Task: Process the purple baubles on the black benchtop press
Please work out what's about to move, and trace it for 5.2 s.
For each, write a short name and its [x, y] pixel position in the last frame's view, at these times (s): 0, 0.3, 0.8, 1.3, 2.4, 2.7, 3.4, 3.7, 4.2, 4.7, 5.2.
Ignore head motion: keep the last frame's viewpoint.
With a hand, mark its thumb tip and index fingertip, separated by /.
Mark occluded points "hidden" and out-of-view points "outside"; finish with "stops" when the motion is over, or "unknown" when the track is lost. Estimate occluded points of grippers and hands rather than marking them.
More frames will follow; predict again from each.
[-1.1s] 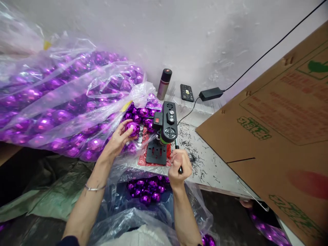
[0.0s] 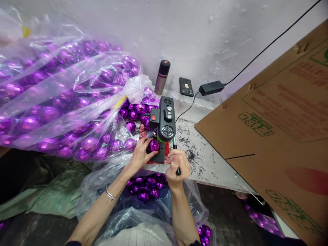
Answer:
black press lever handle: [178, 170] [178, 172] [173, 172] [173, 172] [168, 162] [168, 163] [184, 166] [181, 168] [179, 169] [184, 168] [183, 169]
purple faceted bauble: [154, 146] [156, 146] [156, 145] [155, 145] [155, 146] [155, 148] [145, 165] [143, 193] hidden hidden hidden
purple faceted bauble: [131, 127] [131, 127] [131, 127] [131, 127] [131, 127] [131, 127] [131, 127] [131, 127] [132, 124] [147, 144] [154, 144]
left hand: [156, 151]/[153, 139] [159, 153]/[155, 139] [159, 153]/[155, 140] [160, 154]/[156, 141] [160, 152]/[156, 141] [159, 151]/[156, 140] [150, 169]/[147, 155] [145, 148]/[143, 133] [137, 130]/[132, 118] [147, 145]/[146, 138] [156, 149]/[151, 139]
right hand: [175, 156]/[167, 165] [174, 157]/[167, 165] [173, 163]/[164, 167] [172, 165]/[164, 167] [162, 162]/[160, 163] [162, 163]/[160, 163] [178, 150]/[171, 161] [176, 153]/[170, 165] [175, 154]/[168, 165] [179, 151]/[171, 163] [177, 153]/[170, 164]

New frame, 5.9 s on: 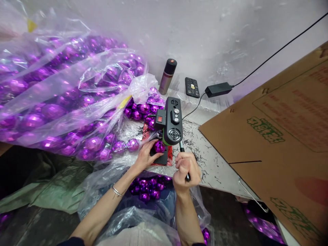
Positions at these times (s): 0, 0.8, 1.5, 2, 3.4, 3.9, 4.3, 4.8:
black press lever handle: [188, 176] [177, 176] [193, 172] [190, 173] [185, 174] [186, 175] [184, 177] [178, 176]
purple faceted bauble: [160, 147] [161, 148] [160, 147] [151, 170] hidden hidden hidden hidden
purple faceted bauble: hidden hidden hidden hidden [148, 146] [159, 148] stops
left hand: [162, 153]/[159, 141] [162, 154]/[159, 142] [162, 154]/[159, 142] [156, 176]/[152, 159] [153, 147]/[149, 137] [162, 151]/[160, 140] stops
right hand: [182, 160]/[174, 169] [177, 168]/[168, 170] [189, 154]/[179, 167] [188, 156]/[177, 167] [183, 158]/[174, 169] [182, 159]/[173, 169] [181, 161]/[172, 170] [178, 168]/[168, 170]

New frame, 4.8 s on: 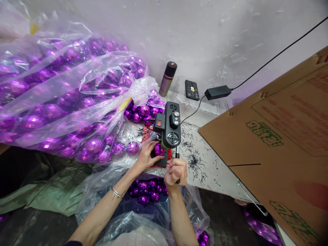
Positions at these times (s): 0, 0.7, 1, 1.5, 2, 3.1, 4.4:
black press lever handle: [177, 179] [172, 176] [191, 176] [183, 178] [182, 178] [185, 178] [176, 178]
purple faceted bauble: [159, 150] [158, 151] [158, 152] [136, 198] hidden hidden hidden
left hand: [162, 156]/[159, 142] [163, 155]/[159, 142] [161, 158]/[159, 145] [148, 125]/[149, 118] unknown
right hand: [177, 170]/[168, 173] [174, 170]/[166, 172] [186, 160]/[175, 170] [181, 162]/[172, 173] [180, 163]/[171, 174] [182, 162]/[173, 172] [177, 172]/[167, 173]

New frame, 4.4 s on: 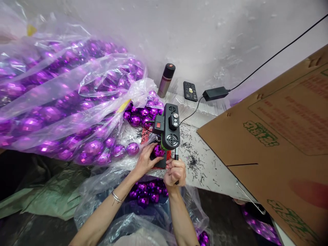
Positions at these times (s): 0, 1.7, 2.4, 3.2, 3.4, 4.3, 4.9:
black press lever handle: [176, 180] [182, 179] [191, 175] [187, 179] [178, 180] [173, 175] [187, 178]
purple faceted bauble: hidden hidden [142, 144] [158, 150] [159, 150] [159, 150] [153, 164]
left hand: [162, 157]/[158, 144] [150, 126]/[150, 122] [142, 144]/[142, 136] [161, 156]/[157, 143] [161, 156]/[157, 144] [161, 155]/[157, 144] [157, 172]/[150, 152]
right hand: [177, 174]/[167, 174] [180, 164]/[172, 175] [186, 157]/[177, 170] [182, 163]/[174, 172] [177, 169]/[169, 173] [173, 171]/[166, 172] [183, 161]/[174, 172]

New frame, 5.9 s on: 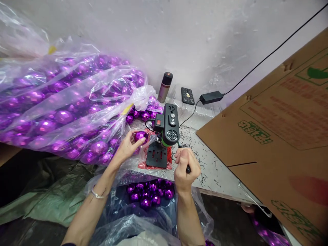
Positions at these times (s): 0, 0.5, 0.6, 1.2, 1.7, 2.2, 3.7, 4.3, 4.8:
black press lever handle: [188, 168] [186, 171] [186, 171] [184, 173] [177, 176] [176, 176] [180, 174] [188, 168] [188, 170]
purple faceted bauble: [141, 138] [156, 151] [157, 150] [159, 150] [159, 151] [159, 151] hidden hidden hidden
purple faceted bauble: hidden hidden hidden hidden hidden hidden hidden [144, 143] [156, 149]
left hand: [145, 138]/[141, 133] [157, 155]/[153, 146] [158, 155]/[154, 146] [161, 157]/[157, 146] [162, 158]/[158, 146] [161, 157]/[158, 146] [151, 116]/[146, 112] [143, 142]/[144, 140] [159, 154]/[155, 144]
right hand: [182, 152]/[175, 165] [181, 155]/[174, 165] [181, 155]/[174, 166] [180, 158]/[173, 168] [176, 167]/[168, 171] [176, 169]/[168, 171] [177, 161]/[170, 171] [183, 151]/[176, 165] [183, 153]/[175, 165]

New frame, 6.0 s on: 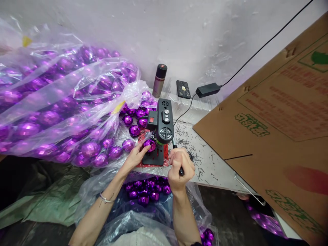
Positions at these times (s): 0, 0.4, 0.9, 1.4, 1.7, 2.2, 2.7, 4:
black press lever handle: [181, 170] [180, 171] [173, 174] [172, 174] [172, 174] [173, 173] [178, 171] [179, 171]
purple faceted bauble: [150, 145] [156, 147] [156, 149] [155, 149] [155, 149] [156, 148] [147, 171] hidden
purple faceted bauble: [134, 131] [134, 131] [134, 131] [134, 131] [134, 131] [134, 131] [134, 131] [152, 148]
left hand: [151, 145]/[150, 140] [158, 151]/[153, 142] [157, 152]/[153, 143] [157, 152]/[153, 143] [158, 152]/[153, 143] [158, 152]/[154, 142] [145, 153]/[141, 138] [157, 153]/[153, 141]
right hand: [176, 154]/[169, 167] [175, 155]/[167, 166] [172, 162]/[164, 169] [171, 167]/[163, 169] [170, 168]/[162, 168] [170, 163]/[164, 168] [175, 156]/[167, 167] [174, 156]/[167, 166]

